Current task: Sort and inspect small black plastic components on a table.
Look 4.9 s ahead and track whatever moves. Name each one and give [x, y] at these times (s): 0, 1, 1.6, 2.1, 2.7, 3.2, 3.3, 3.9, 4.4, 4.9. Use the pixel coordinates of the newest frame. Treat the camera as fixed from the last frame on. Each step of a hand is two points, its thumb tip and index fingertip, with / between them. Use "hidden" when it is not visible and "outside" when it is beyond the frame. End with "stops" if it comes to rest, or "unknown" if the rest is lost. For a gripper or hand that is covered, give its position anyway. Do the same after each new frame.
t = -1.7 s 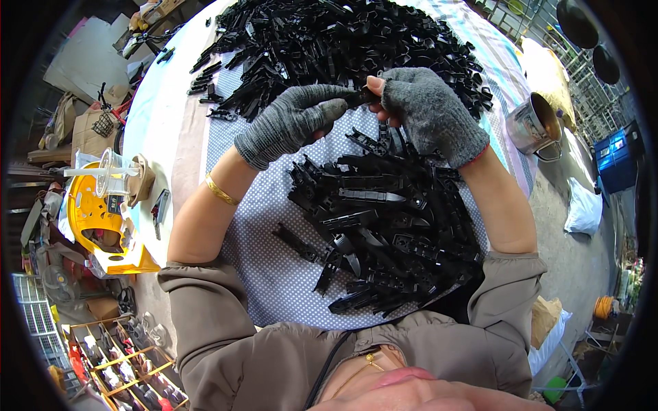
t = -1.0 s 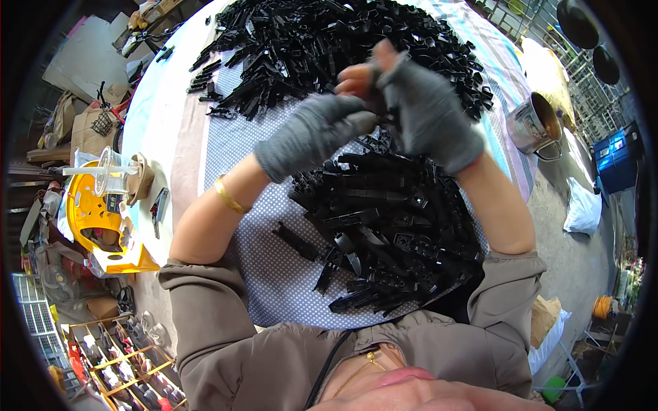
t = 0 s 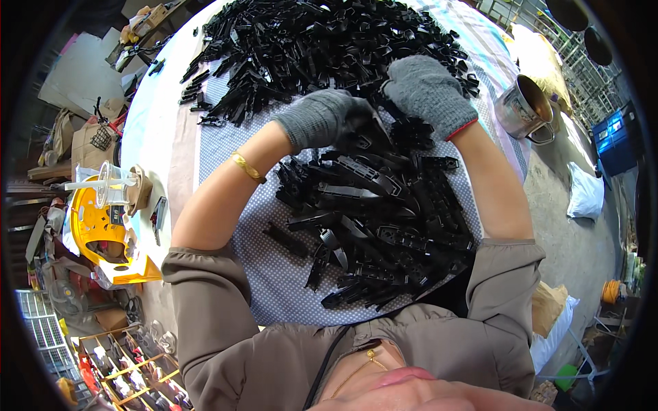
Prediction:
long black plastic piece: [372, 121] [367, 87] [360, 102] [375, 117] hidden hidden hidden hidden hidden hidden
long black plastic piece: hidden hidden hidden hidden hidden [321, 86] [324, 85] [359, 99] [359, 95] [356, 92]
left hand: [362, 124]/[363, 117] [364, 93]/[366, 80] [352, 112]/[358, 106] [382, 133]/[385, 123] [278, 96]/[283, 83] [318, 98]/[316, 81] [328, 100]/[331, 86] [352, 109]/[355, 100] [346, 104]/[349, 100] [346, 103]/[343, 95]
right hand: [392, 87]/[400, 81] [393, 68]/[384, 68] [372, 87]/[369, 92] [370, 91]/[343, 97] [380, 83]/[387, 72] [391, 102]/[390, 92] [392, 103]/[393, 94] [368, 89]/[359, 85] [378, 87]/[370, 84] [371, 85]/[369, 79]

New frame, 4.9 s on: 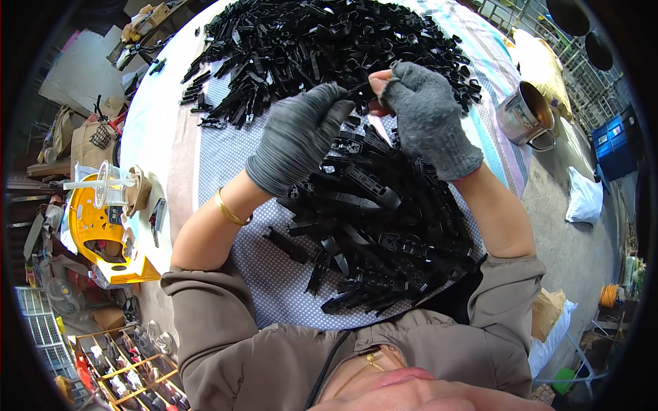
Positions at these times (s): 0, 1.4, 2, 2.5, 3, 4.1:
long black plastic piece: [359, 97] [376, 124] hidden hidden hidden hidden
long black plastic piece: hidden hidden hidden [331, 99] [329, 87] [360, 103]
left hand: [348, 108]/[346, 99] [373, 132]/[375, 127] [364, 210]/[382, 187] [328, 110]/[325, 97] [325, 87]/[337, 79] [350, 109]/[351, 116]
right hand: [374, 90]/[372, 84] [385, 87]/[350, 92] [377, 89]/[381, 86] [369, 115]/[377, 107] [383, 74]/[379, 85] [381, 90]/[373, 95]

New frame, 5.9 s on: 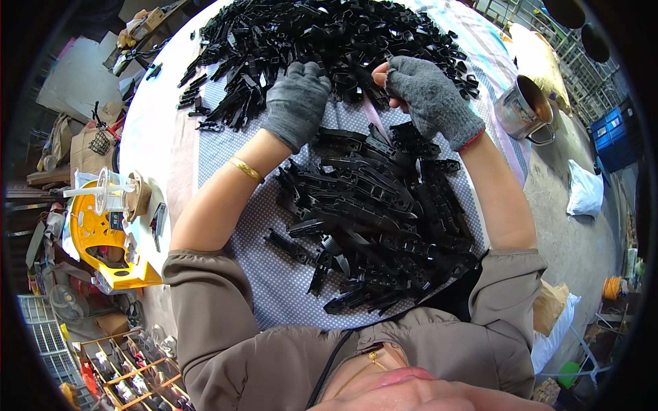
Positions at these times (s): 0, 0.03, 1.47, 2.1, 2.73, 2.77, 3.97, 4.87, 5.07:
long black plastic piece: hidden hidden [354, 95] [377, 123] [367, 180] [367, 180] [367, 180] [367, 180] hidden
long black plastic piece: hidden hidden hidden hidden hidden hidden [370, 94] [385, 114] [385, 122]
left hand: [316, 91]/[315, 79] [320, 93]/[317, 78] [344, 103]/[345, 95] [379, 140]/[380, 132] [370, 99]/[378, 90] [371, 97]/[379, 88] [361, 108]/[365, 106] [372, 119]/[371, 119] [383, 141]/[385, 130]
right hand: [377, 77]/[376, 84] [378, 76]/[377, 83] [380, 88]/[368, 75] [370, 63]/[335, 96] [406, 100]/[409, 89] [404, 99]/[408, 88] [374, 80]/[389, 100] [389, 74]/[367, 90] [384, 63]/[343, 102]

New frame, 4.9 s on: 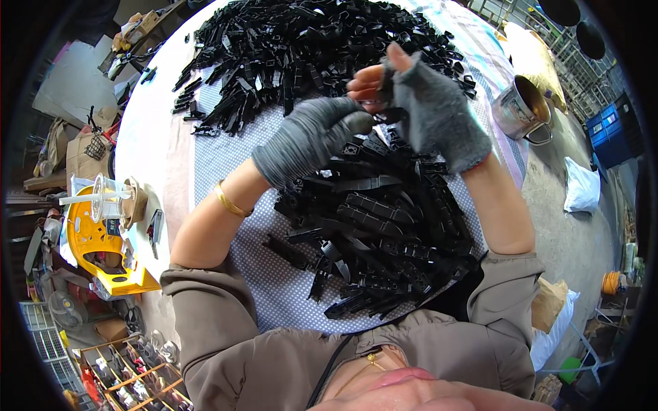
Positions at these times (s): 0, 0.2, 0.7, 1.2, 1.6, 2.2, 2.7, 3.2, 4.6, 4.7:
long black plastic piece: hidden hidden hidden hidden [295, 92] [361, 96] [356, 103] [381, 135] hidden hidden
long black plastic piece: hidden hidden hidden hidden hidden hidden hidden hidden [350, 99] [357, 84]
left hand: [369, 123]/[368, 123] [381, 145]/[382, 134] [364, 190]/[377, 167] [300, 99]/[277, 86] [305, 73]/[306, 74] [353, 107]/[354, 101] [349, 111]/[348, 111] [383, 151]/[386, 133] [339, 98]/[344, 84] [340, 87]/[348, 71]
right hand: [387, 78]/[364, 93] [382, 67]/[340, 106] [401, 77]/[413, 84] [390, 100]/[399, 90] [390, 103]/[396, 93] [382, 102]/[374, 96] [379, 89]/[367, 102] [376, 100]/[337, 109] [386, 81]/[381, 71] [390, 66]/[377, 68]

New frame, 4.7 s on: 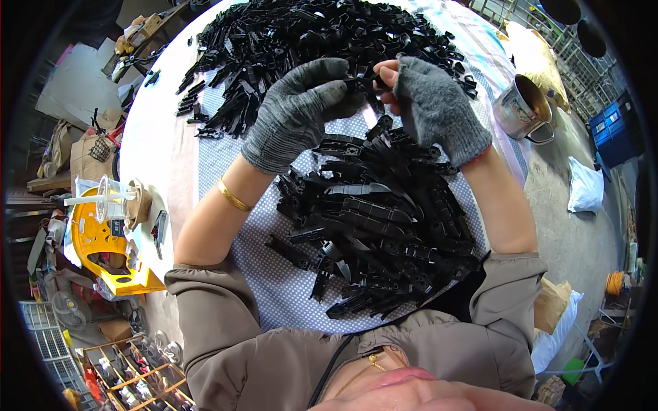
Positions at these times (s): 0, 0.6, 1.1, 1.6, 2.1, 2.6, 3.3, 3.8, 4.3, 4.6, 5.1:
long black plastic piece: [357, 85] [360, 98] [378, 132] [380, 211] stops
long black plastic piece: hidden hidden hidden hidden [311, 106] [351, 104] [368, 102] [363, 94] [360, 99] [383, 131] hidden
left hand: [339, 88]/[347, 73] [349, 104]/[353, 108] [385, 147]/[389, 136] [315, 92]/[310, 84] [311, 102]/[304, 87] [350, 111]/[352, 104] [356, 113]/[363, 100] [353, 105]/[359, 99] [349, 107]/[354, 107] [386, 153]/[386, 137] [359, 108]/[349, 98]
right hand: [389, 67]/[376, 69] [382, 80]/[372, 84] [360, 112]/[339, 92] [409, 103]/[416, 98] [407, 106]/[409, 101] [401, 101]/[403, 94] [388, 84]/[371, 78] [380, 81]/[388, 97] [374, 86]/[375, 99] [372, 80]/[343, 116] [379, 92]/[388, 88]

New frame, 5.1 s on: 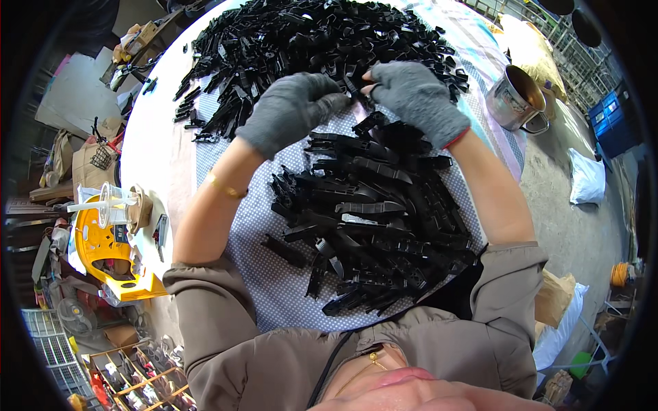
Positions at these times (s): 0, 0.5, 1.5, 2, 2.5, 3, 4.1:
long black plastic piece: hidden [303, 81] [351, 90] [387, 131] hidden hidden hidden
long black plastic piece: hidden hidden hidden hidden hidden [325, 87] [368, 104]
left hand: [348, 107]/[339, 98] [310, 63]/[313, 53] [339, 95]/[343, 91] [378, 146]/[380, 133] [343, 113]/[347, 94] [320, 79]/[320, 74] [355, 112]/[355, 111]
right hand: [369, 90]/[378, 85] [368, 83]/[366, 75] [369, 74]/[361, 75] [372, 54]/[348, 90] [388, 94]/[402, 93] [342, 99]/[342, 88] [365, 68]/[352, 86]

